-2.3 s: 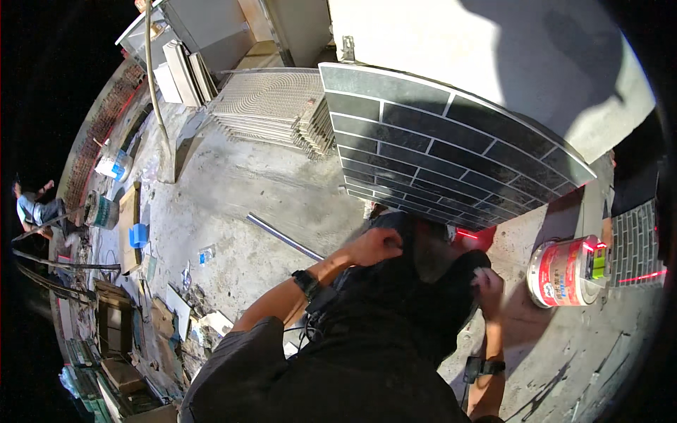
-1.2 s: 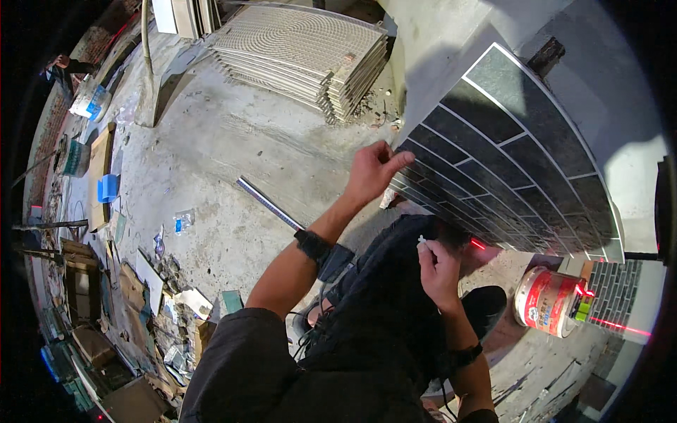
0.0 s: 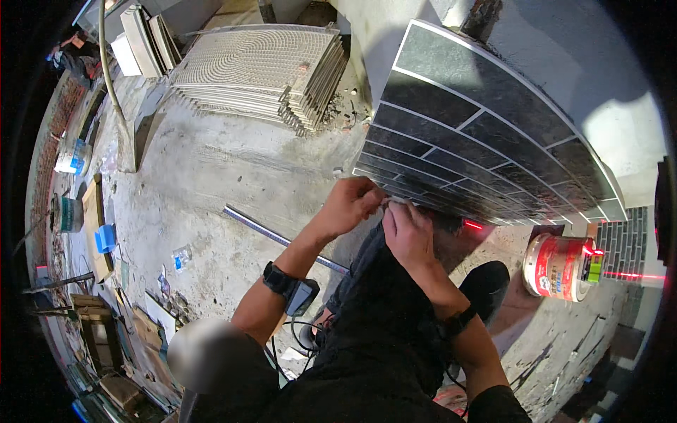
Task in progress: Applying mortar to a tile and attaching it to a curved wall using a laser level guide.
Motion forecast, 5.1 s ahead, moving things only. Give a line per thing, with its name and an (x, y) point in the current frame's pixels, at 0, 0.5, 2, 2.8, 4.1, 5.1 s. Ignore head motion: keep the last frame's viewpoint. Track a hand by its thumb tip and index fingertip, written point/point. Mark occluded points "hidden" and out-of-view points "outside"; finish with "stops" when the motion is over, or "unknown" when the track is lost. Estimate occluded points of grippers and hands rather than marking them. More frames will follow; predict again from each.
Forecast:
large dark brick-pattern tile: (473, 150) (473, 149) (468, 148) (464, 148) (546, 184) (552, 193)
small white tile spacer: (387, 201) (375, 174) hidden hidden hidden hidden
small white tile spacer: hidden hidden hidden hidden (518, 275) (509, 216)
left hand: (380, 187)/(375, 195) (368, 130)/(364, 125) (375, 124)/(362, 126) (370, 129)/(357, 126) (519, 276)/(515, 268) (617, 213)/(622, 213)
right hand: (389, 206)/(394, 210) (378, 169)/(375, 176) (372, 167)/(370, 171) (373, 165)/(367, 170) (519, 281)/(511, 278) (510, 220)/(506, 220)

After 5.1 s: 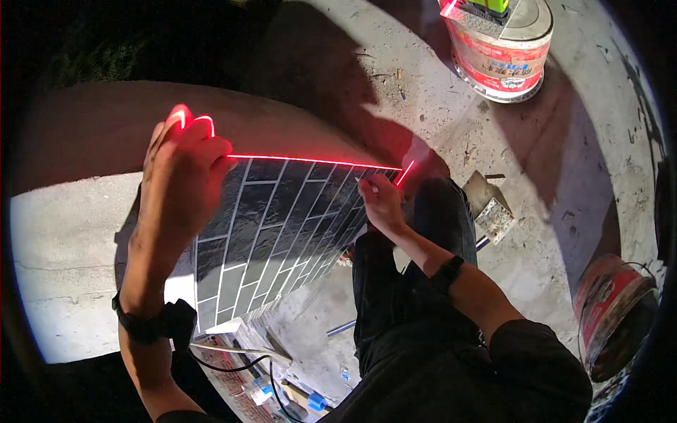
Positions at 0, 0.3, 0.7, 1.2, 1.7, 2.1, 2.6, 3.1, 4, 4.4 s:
large dark brick-pattern tile: (268, 227) (268, 229) (268, 229) (271, 228) (270, 227) (268, 227) (268, 226) (269, 227) (285, 220) (293, 209)
small white tile spacer: (359, 181) (350, 178) (352, 176) (357, 178) (348, 183) (345, 183) (346, 183) (345, 182) hidden hidden
left hand: (227, 158)/(217, 153) (225, 164)/(218, 152) (223, 165)/(218, 155) (222, 161)/(216, 157) (220, 162)/(213, 159) (216, 163)/(210, 159) (212, 164)/(207, 161) (215, 164)/(209, 159) (254, 320)/(254, 317) (331, 333)/(335, 341)
right hand: (363, 181)/(365, 184) (355, 181)/(357, 175) (358, 181)/(360, 178) (359, 182)/(363, 182) (351, 185)/(353, 187) (349, 185)/(352, 187) (349, 185)/(353, 190) (349, 184)/(351, 187) (354, 178)/(358, 172) (369, 165)/(364, 156)

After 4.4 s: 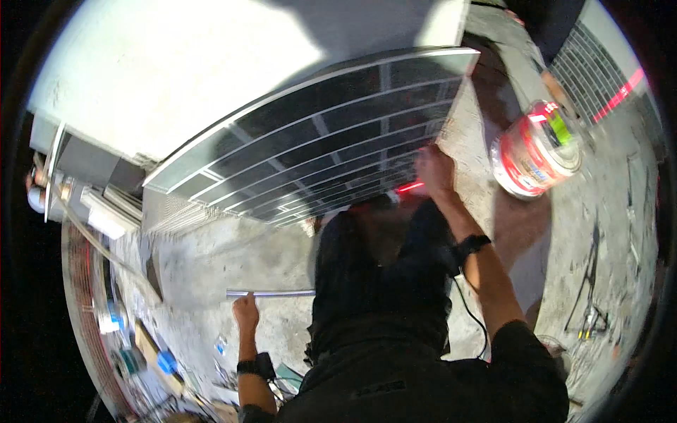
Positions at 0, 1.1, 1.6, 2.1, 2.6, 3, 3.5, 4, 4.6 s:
large dark brick-pattern tile: (320, 143) (318, 142) (319, 147) (321, 146) (321, 147) (320, 151) (333, 149) stops
left hand: (253, 292)/(252, 303) (248, 211)/(243, 214) (258, 217)/(254, 224) (260, 212)/(258, 217) (262, 212)/(259, 216) (247, 215)/(247, 214) (245, 215)/(243, 221) stops
right hand: (423, 157)/(425, 149) (439, 146)/(454, 150) (442, 147)/(455, 147) (443, 147)/(457, 149) (444, 147)/(459, 150) (442, 149)/(452, 149) (439, 151)/(447, 149) stops

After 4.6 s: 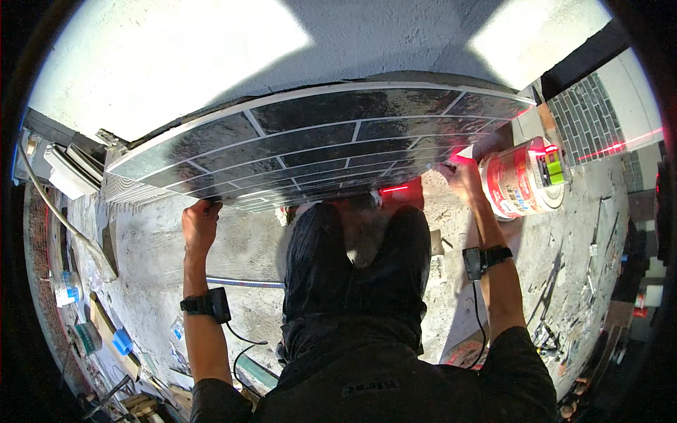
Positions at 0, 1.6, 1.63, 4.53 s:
large dark brick-pattern tile: (328, 146) (328, 149) (327, 150) (320, 132)
right hand: (436, 169)/(442, 165) (440, 165)/(442, 165) (440, 165)/(441, 164) (426, 226)/(421, 219)

